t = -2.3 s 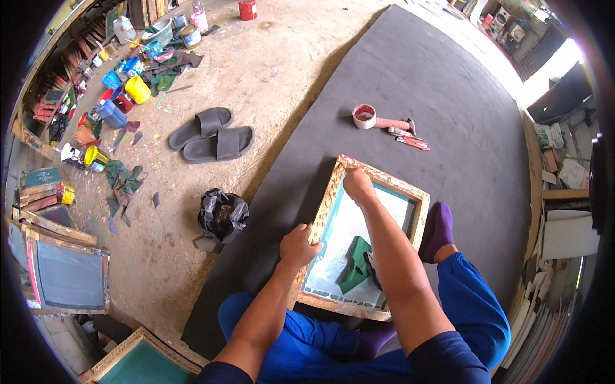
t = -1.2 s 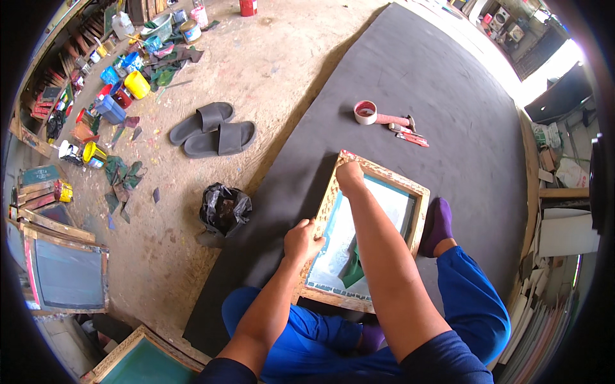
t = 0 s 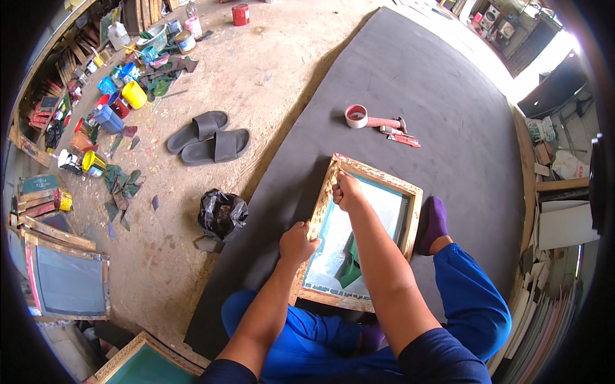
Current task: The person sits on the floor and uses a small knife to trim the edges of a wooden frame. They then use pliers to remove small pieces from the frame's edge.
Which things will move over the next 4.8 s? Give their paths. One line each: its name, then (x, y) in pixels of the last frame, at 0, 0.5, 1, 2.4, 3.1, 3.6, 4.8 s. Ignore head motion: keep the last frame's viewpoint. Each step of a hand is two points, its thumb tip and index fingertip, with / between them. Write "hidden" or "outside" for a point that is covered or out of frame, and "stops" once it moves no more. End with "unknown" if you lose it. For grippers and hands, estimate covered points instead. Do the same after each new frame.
wooden screen printing frame with white mesh: (355, 233) (357, 234) (356, 234) (356, 232) (353, 219) (355, 218) (359, 217)
small red-handled knife tool: hidden hidden hidden (431, 231) (440, 218) (441, 202) (379, 235)
left hand: (320, 241)/(308, 223) (321, 241)/(309, 222) (320, 241)/(307, 223) (310, 253)/(298, 250) (314, 269)/(323, 247) (341, 279)/(341, 262) (340, 275)/(337, 262)
right hand: (340, 172)/(335, 167) (342, 178)/(341, 174) (334, 180)/(339, 171) (401, 221)/(399, 210) (398, 199)/(397, 191) (394, 186)/(391, 180) (344, 222)/(348, 215)

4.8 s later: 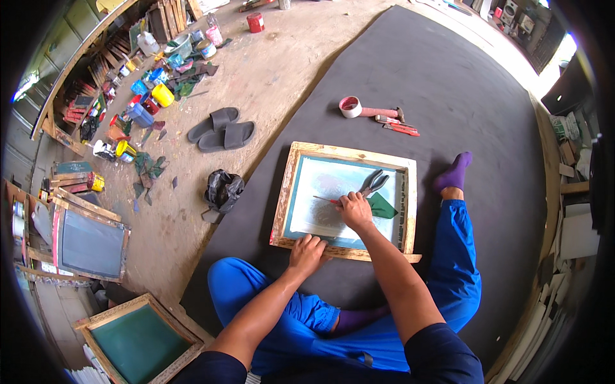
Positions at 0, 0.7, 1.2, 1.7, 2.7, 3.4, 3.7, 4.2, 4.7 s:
wooden screen printing frame with white mesh: (346, 201) (346, 203) (339, 189) stops
black pliers: (372, 184) (375, 197) (383, 246) (383, 258) (374, 260) (352, 270) (388, 251) stops
left hand: (328, 258)/(325, 245) (328, 257)/(324, 243) (316, 238)/(313, 222) (313, 241)/(310, 221) (335, 250)/(334, 236) (329, 251)/(327, 252) (314, 251)/(309, 252) (309, 253)/(300, 252) (312, 255)/(302, 253)
right hand: (338, 208)/(342, 202) (387, 200)/(386, 191) (377, 243)/(377, 244) (377, 262)/(380, 261) (367, 262)/(367, 261) (348, 270)/(350, 271) (379, 256)/(387, 252) (385, 255)/(386, 255) (388, 253)/(390, 254)

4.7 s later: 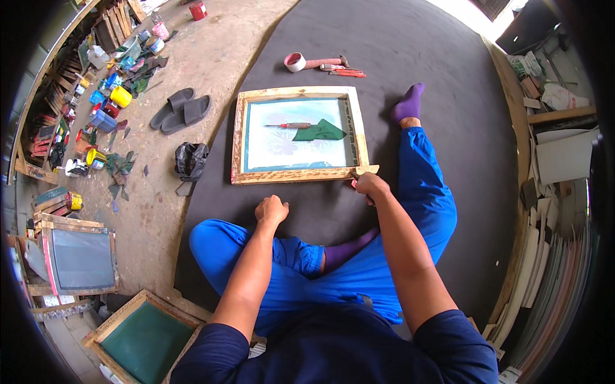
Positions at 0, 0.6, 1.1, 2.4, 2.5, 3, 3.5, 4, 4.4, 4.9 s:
black pliers: (362, 184) (356, 190) (314, 208) (353, 193) (353, 193) (345, 195) (344, 196) (348, 194) (361, 193) (367, 185)
left hand: (288, 205)/(278, 206) (297, 201)/(289, 207) (299, 194)/(303, 201) (290, 195)/(282, 205) (292, 195)/(284, 204) (298, 196)/(291, 203) (302, 196)/(302, 201) stops
right hand: (359, 186)/(362, 189) (350, 197)/(354, 195) (314, 216)/(318, 212) (345, 194)/(348, 200) (346, 194)/(347, 200) (341, 199)/(346, 199) (338, 194)/(338, 197) (340, 190)/(342, 193) (351, 193)/(355, 194) (361, 187)/(367, 186)

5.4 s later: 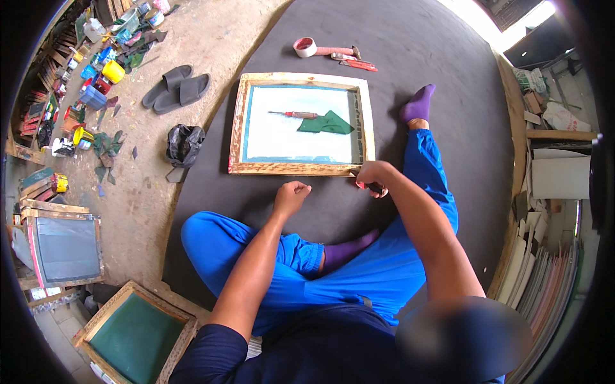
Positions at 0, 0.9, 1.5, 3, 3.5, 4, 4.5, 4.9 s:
small red-handled knife tool: (295, 114) (295, 114) (295, 114) (346, 180) (349, 196) (350, 194) (342, 193) (342, 192)
black pliers: (370, 183) (320, 205) (323, 200) (329, 201) stops
left hand: (309, 187)/(306, 189) (303, 188)/(303, 191) (288, 190)/(279, 195) (309, 183)/(305, 168) stops
right hand: (361, 183)/(365, 185) (315, 209)/(322, 210) (317, 208)/(326, 198) (343, 187)/(349, 185) (346, 203)/(352, 203) (347, 200)/(351, 201) (336, 199)/(341, 201) (339, 197)/(335, 200)

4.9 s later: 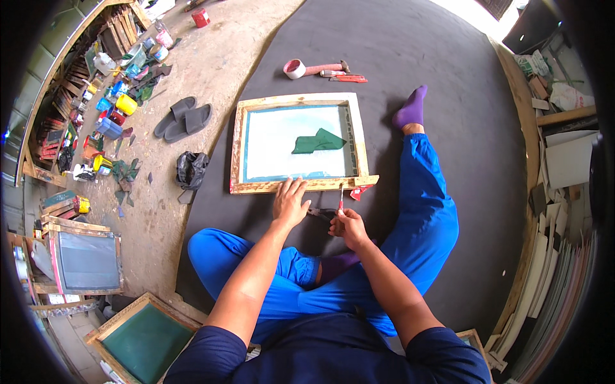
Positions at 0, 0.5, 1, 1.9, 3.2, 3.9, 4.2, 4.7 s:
small red-handled knife tool: (340, 205) (326, 158) stops
black pliers: (324, 213) (324, 213) (325, 215) (342, 208) (332, 211) (344, 206) (345, 211) (345, 205)
right hand: (338, 210)/(335, 214) (331, 163)/(334, 161) (328, 205)/(333, 201) (337, 203)/(332, 206) (326, 213)/(332, 216) (337, 207)/(335, 202) (342, 207)/(338, 206) (341, 198)/(338, 202)

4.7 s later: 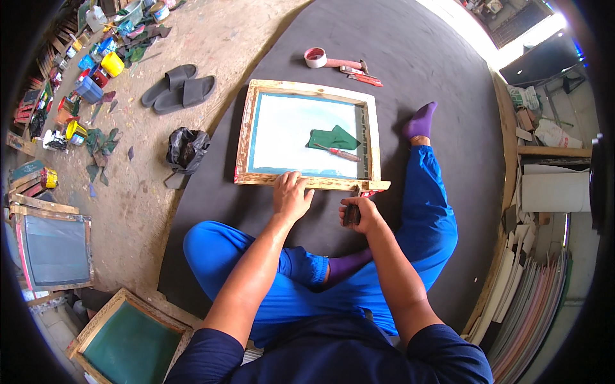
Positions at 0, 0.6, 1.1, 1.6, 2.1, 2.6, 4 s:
black pliers: (353, 206) (347, 203) (312, 221) (340, 211) (346, 203) (346, 203) (326, 218)
right hand: (346, 199)/(341, 202) (338, 202)/(337, 207) (307, 229)/(312, 228) (332, 206)/(329, 209) (341, 195)/(338, 198) (341, 198)/(339, 203) (320, 217)/(319, 219)

